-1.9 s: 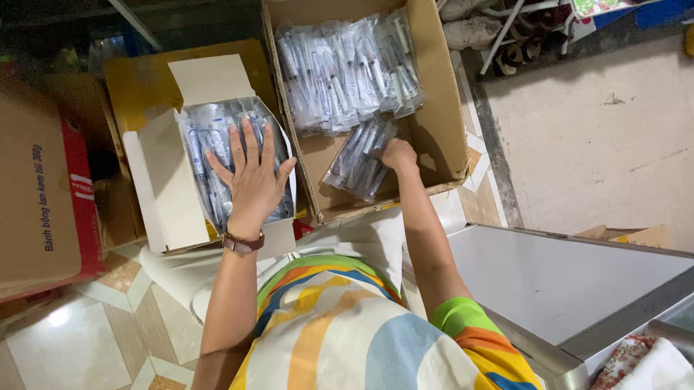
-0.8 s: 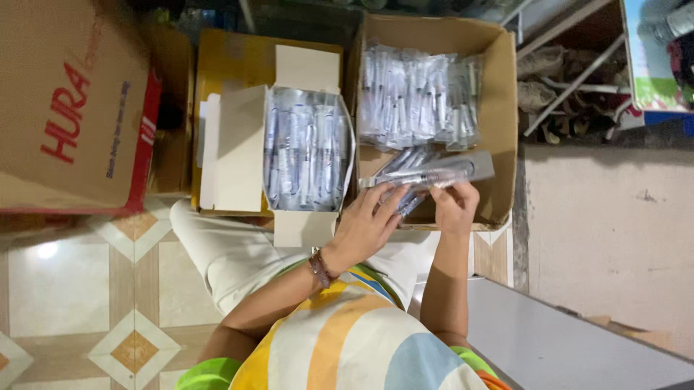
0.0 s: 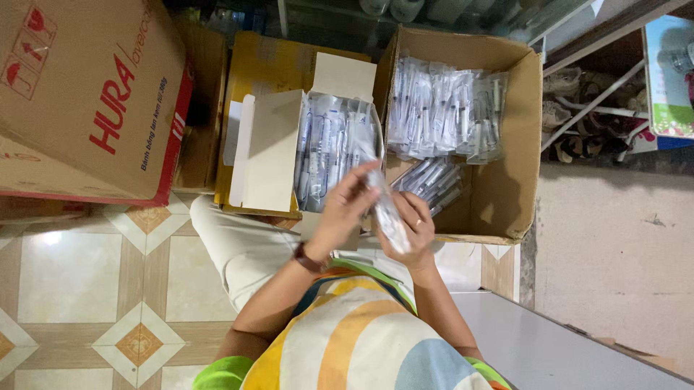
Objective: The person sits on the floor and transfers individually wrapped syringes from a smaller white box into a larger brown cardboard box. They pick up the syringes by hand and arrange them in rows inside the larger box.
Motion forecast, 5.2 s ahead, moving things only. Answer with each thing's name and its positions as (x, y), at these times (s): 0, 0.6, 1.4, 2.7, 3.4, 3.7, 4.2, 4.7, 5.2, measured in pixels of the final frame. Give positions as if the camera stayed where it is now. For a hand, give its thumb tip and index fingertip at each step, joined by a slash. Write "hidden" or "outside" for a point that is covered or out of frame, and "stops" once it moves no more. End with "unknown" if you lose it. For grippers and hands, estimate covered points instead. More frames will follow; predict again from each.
wrapped syringe: (382, 195) (344, 156) hidden hidden hidden hidden hidden hidden hidden
wrapped syringe: hidden hidden hidden (416, 181) (427, 178) (454, 170) (384, 141) (338, 137) (338, 137)
left hand: (375, 190)/(375, 162) (347, 159)/(344, 129) (341, 159)/(337, 125) (362, 162)/(359, 125) (311, 131)/(313, 115) (348, 160)/(353, 142) (366, 186)/(360, 171) (338, 167)/(327, 137) (344, 190)/(326, 147)
right hand: (384, 215)/(387, 207) (395, 201)/(398, 199) (429, 192)/(432, 190) (412, 187)/(406, 180) (441, 173)/(442, 164) (479, 167)/(473, 161) (415, 159)/(412, 148) (403, 182)/(397, 176) (403, 184)/(395, 179)

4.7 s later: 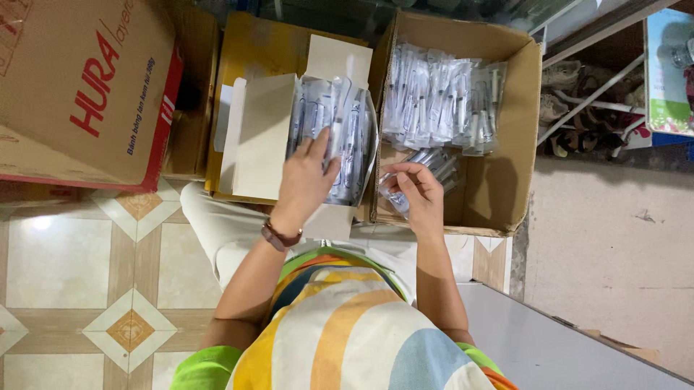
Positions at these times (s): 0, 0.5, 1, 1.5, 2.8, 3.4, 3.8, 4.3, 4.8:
wrapped syringe: hidden hidden hidden hidden hidden (417, 179) (457, 164) (444, 175) (346, 135)
left hand: (336, 158)/(326, 128) (342, 182)/(324, 138) (349, 187)/(336, 146) (350, 186)/(330, 143) (364, 173)/(348, 133) (399, 193)/(409, 177) (395, 193)/(403, 176) (402, 213)/(398, 193) (341, 169)/(334, 157)
right hand: (401, 175)/(395, 169) (401, 178)/(394, 173) (376, 149)/(372, 134) (353, 138)/(348, 116) (439, 170)/(441, 162) (432, 178)/(428, 176) (466, 169)/(463, 170) (451, 177)/(447, 169) (400, 181)/(395, 173)

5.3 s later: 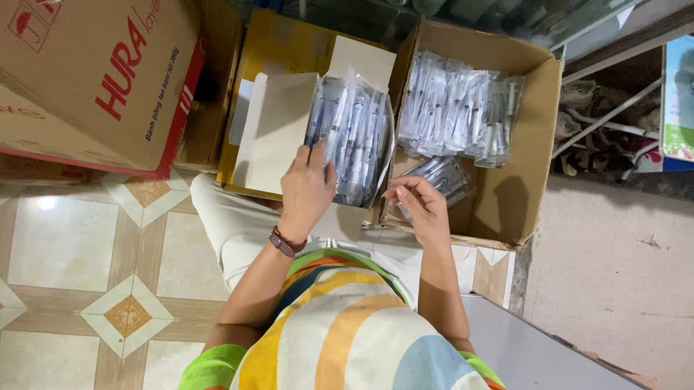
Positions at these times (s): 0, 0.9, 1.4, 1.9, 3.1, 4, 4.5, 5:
wrapped syringe: hidden hidden hidden hidden (426, 184) (442, 194) (383, 147) (367, 166)
left hand: (330, 164)/(324, 140) (344, 176)/(337, 149) (371, 172)/(350, 129) (374, 170)/(377, 129) (381, 172)/(381, 139) (409, 216)/(411, 193) (276, 139)/(273, 122) (337, 184)/(338, 158)
right hand: (401, 189)/(395, 184) (394, 196)/(388, 189) (401, 191)/(394, 184) (438, 183)/(433, 179) (429, 180)/(420, 172) (476, 194)/(475, 189) (388, 185)/(388, 187) (412, 154)/(406, 147)

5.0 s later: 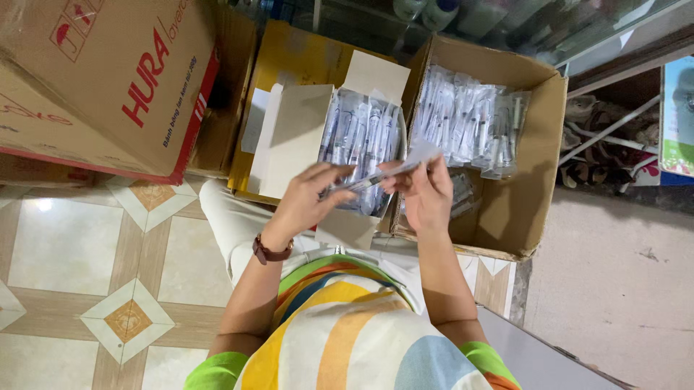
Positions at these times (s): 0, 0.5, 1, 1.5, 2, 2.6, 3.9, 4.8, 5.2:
wrapped syringe: (380, 175) (329, 139) (326, 134) hidden hidden hidden hidden hidden hidden
wrapped syringe: hidden hidden hidden hidden hidden (425, 191) (347, 161) (328, 143) (329, 147)
left hand: (351, 193)/(352, 168) (325, 159)/(319, 134) (318, 157)/(320, 137) (356, 147)/(333, 112) (360, 145)/(343, 112) (393, 193)/(399, 174) (318, 140)/(314, 112) (318, 140)/(316, 118) (327, 137)/(326, 118)
right hand: (424, 165)/(418, 158) (387, 176)/(382, 168) (391, 187)/(385, 184) (434, 180)/(430, 175) (444, 182)/(444, 177) (415, 184)/(409, 174) (356, 196)/(339, 178) (342, 157)/(328, 134) (338, 156)/(333, 137)

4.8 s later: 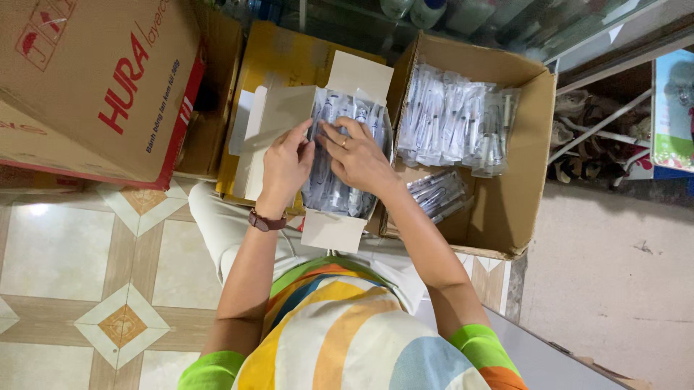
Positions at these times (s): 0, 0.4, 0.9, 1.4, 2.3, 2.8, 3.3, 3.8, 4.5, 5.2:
left hand: (311, 144)/(309, 121) (320, 140)/(319, 121) (327, 136)/(330, 106) (326, 134)/(328, 105) (327, 132)/(328, 105) (312, 190)/(322, 135) (306, 202)/(319, 147) (338, 149)/(339, 109) (343, 142)/(325, 109) (400, 188)/(406, 171)
right hand: (336, 160)/(321, 137) (331, 159)/(326, 140) (324, 201)/(323, 186) (318, 209)/(316, 195) (318, 209)/(313, 196) (331, 191)/(329, 180) (324, 194)/(323, 174) (320, 197)/(318, 182) (449, 194)/(448, 186) (438, 201)/(435, 195)

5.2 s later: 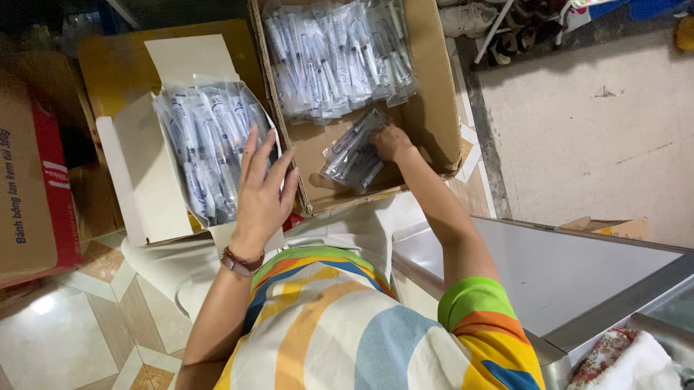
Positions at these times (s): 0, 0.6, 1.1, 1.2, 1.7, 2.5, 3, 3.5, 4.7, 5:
wrapped syringe: (367, 155) (371, 140) (314, 139) (296, 151) (276, 161) (228, 154) (208, 154) (220, 151) hidden hidden
wrapped syringe: hidden hidden hidden (340, 192) (340, 192) (340, 192) (340, 192) (340, 192) (376, 171) (373, 169)
left hand: (294, 171)/(291, 151) (283, 189)/(285, 173) (211, 175)/(195, 152) (226, 183)/(204, 152) (232, 192)/(202, 146) (219, 195)/(192, 147) (201, 181)/(182, 148) (224, 147)/(200, 114) (305, 180)/(295, 151) (305, 180)/(294, 155)
right hand: (381, 150)/(376, 143) (393, 141)/(390, 137) (327, 150)/(329, 151) (311, 159)/(314, 160) (289, 167)/(293, 168) (233, 157)/(241, 158) (212, 149)/(217, 142) (237, 205)/(235, 199) (385, 159)/(385, 152) (387, 154)/(381, 147)

